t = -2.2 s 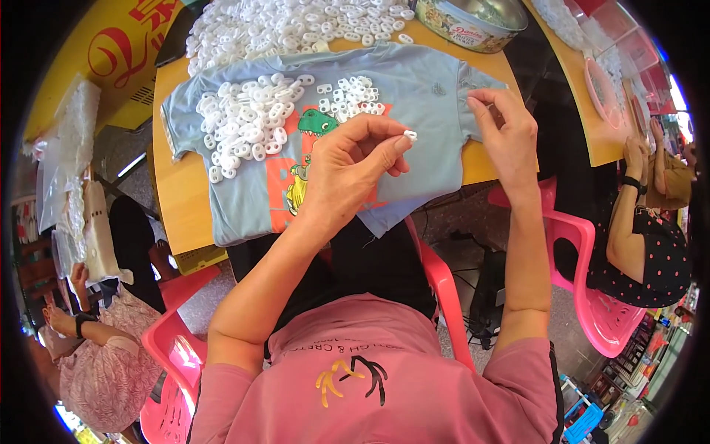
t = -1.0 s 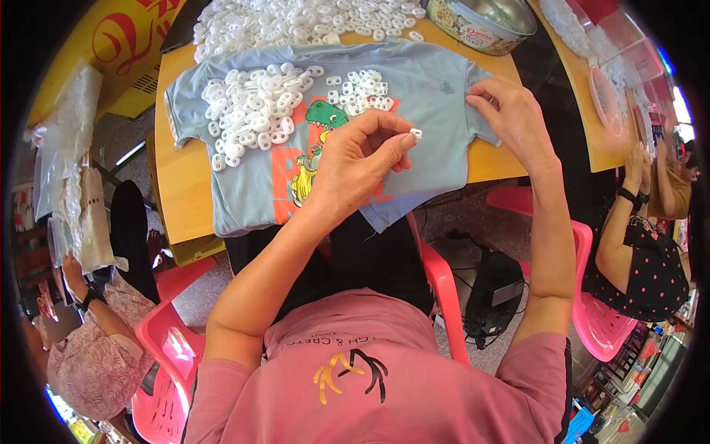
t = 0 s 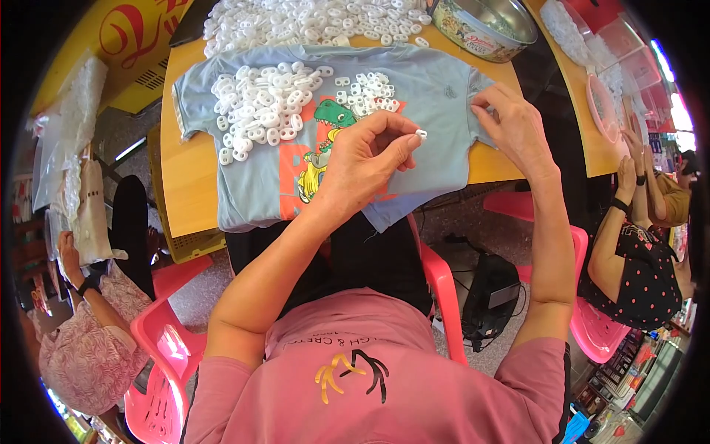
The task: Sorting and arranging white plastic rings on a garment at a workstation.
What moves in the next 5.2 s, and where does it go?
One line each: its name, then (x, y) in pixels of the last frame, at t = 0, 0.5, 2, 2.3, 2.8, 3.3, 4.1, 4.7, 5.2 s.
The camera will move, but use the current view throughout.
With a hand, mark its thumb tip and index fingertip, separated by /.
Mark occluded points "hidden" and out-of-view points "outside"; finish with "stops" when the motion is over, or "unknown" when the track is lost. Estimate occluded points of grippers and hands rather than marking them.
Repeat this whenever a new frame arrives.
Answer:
small white plastic insert: (422, 134) (420, 132) (403, 111) (400, 110) (395, 108) (393, 104) (395, 109) (355, 171) (284, 159)
left hand: (418, 140)/(416, 136) (416, 137)/(415, 133) (399, 116)/(401, 114) (396, 114)/(398, 112) (393, 112)/(393, 113) (388, 106)/(391, 110) (395, 112)/(395, 117) (345, 176)/(350, 168) (280, 164)/(286, 158)
right hand: (482, 107)/(483, 100) (490, 95)/(484, 86) (424, 111)/(419, 109) (421, 106)/(416, 107) (411, 104)/(408, 106) (416, 104)/(411, 103) (406, 108)/(410, 109) (323, 112)/(320, 101) (325, 111)/(325, 110)

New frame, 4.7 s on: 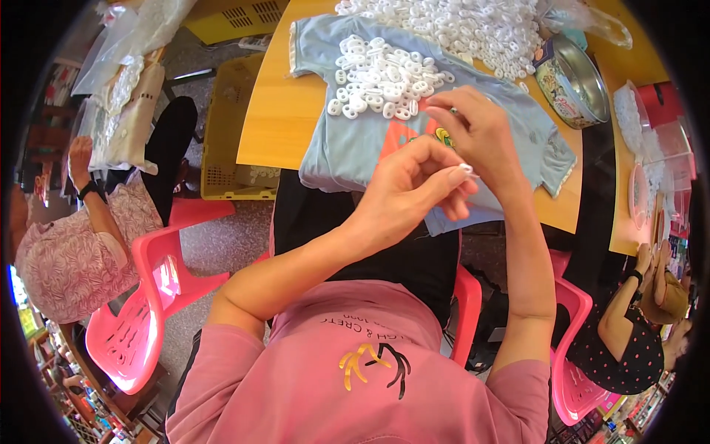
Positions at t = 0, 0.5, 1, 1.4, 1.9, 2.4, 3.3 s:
small white plastic insert: (466, 169) (406, 132) (450, 130) (469, 140) stops
white oval plastic ring: hidden (434, 108) (465, 127) (479, 134) (486, 139) stops
left hand: (459, 169)/(460, 165) (404, 136)/(405, 133) (446, 132)/(448, 129) (466, 142)/(464, 140) stops
right hand: (441, 110)/(441, 99) (443, 109)/(439, 109) (480, 130)/(467, 126) (488, 136)/(485, 120) (496, 140)/(491, 127) stops

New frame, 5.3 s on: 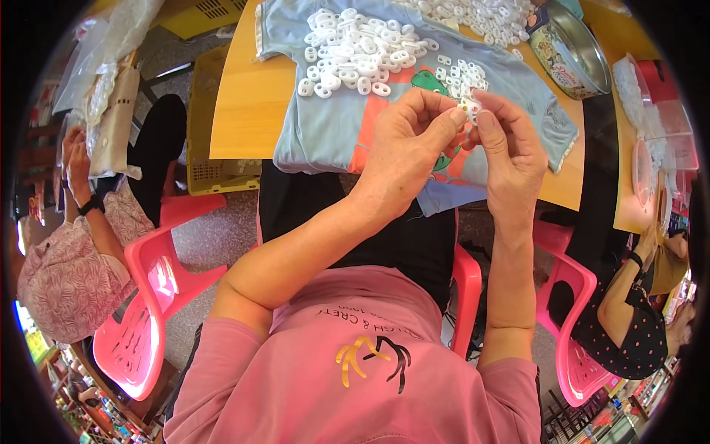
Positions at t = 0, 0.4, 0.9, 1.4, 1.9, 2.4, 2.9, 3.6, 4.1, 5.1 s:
small white plastic insert: (463, 108) (471, 104) (463, 115) (457, 134) hidden hidden hidden hidden hidden hidden
white oval plastic ring: (474, 112) (479, 103) (470, 114) (459, 138) (286, 99) (183, 100) hidden hidden hidden hidden
small white plastic insert: hidden hidden hidden hidden hidden hidden hidden (458, 92) (480, 97) (491, 137)
left hand: (461, 111)/(457, 115) (466, 109)/(464, 111) (445, 110)/(462, 106) (449, 125)/(484, 131) (458, 129)/(480, 130) (191, 95)/(190, 81) (180, 129)/(166, 113) (431, 115)/(443, 102) (475, 100)/(477, 108) (485, 138)/(483, 139)
right hand: (484, 115)/(479, 96) (486, 114)/(488, 99) (486, 111)/(477, 85) (476, 131)/(473, 82) (472, 133)/(470, 90) (486, 111)/(478, 96) (471, 101)/(471, 90) (472, 93)/(475, 86) (491, 116)/(494, 103) (537, 115)/(538, 104)

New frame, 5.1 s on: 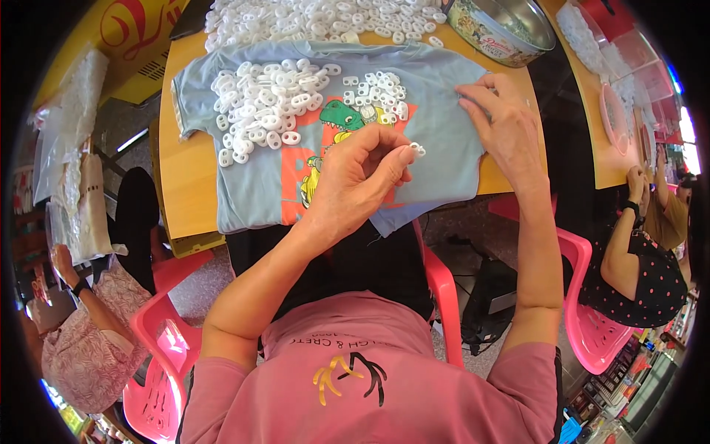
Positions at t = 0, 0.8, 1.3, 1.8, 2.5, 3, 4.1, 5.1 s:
right hand: (473, 102)/(470, 90) (474, 106)/(465, 95) (463, 114)/(449, 105) (464, 114)/(457, 102) (448, 123)/(448, 114) (439, 128)/(431, 114) (425, 134)/(421, 130) (434, 143)/(425, 131)

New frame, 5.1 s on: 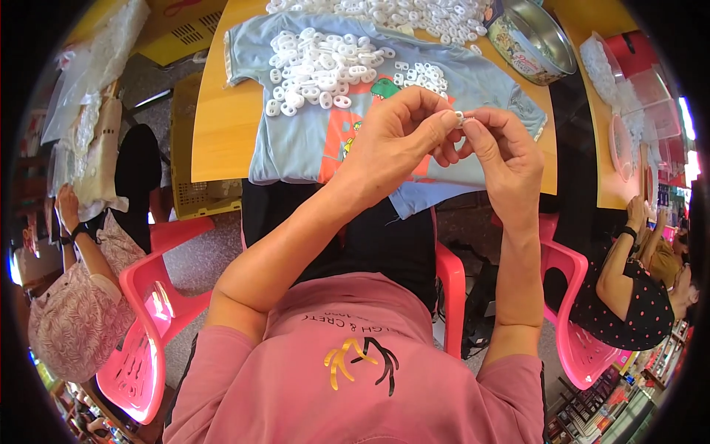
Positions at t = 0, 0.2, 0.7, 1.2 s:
small white plastic insert: (458, 118) (456, 119) (453, 130) (442, 126)
left hand: (455, 115)/(453, 120) (451, 118)/(452, 119) (449, 130)/(446, 134) (440, 124)/(437, 127)
right hand: (474, 126)/(467, 116) (473, 128)/(467, 119) (468, 133)/(474, 125) (455, 125)/(458, 122)

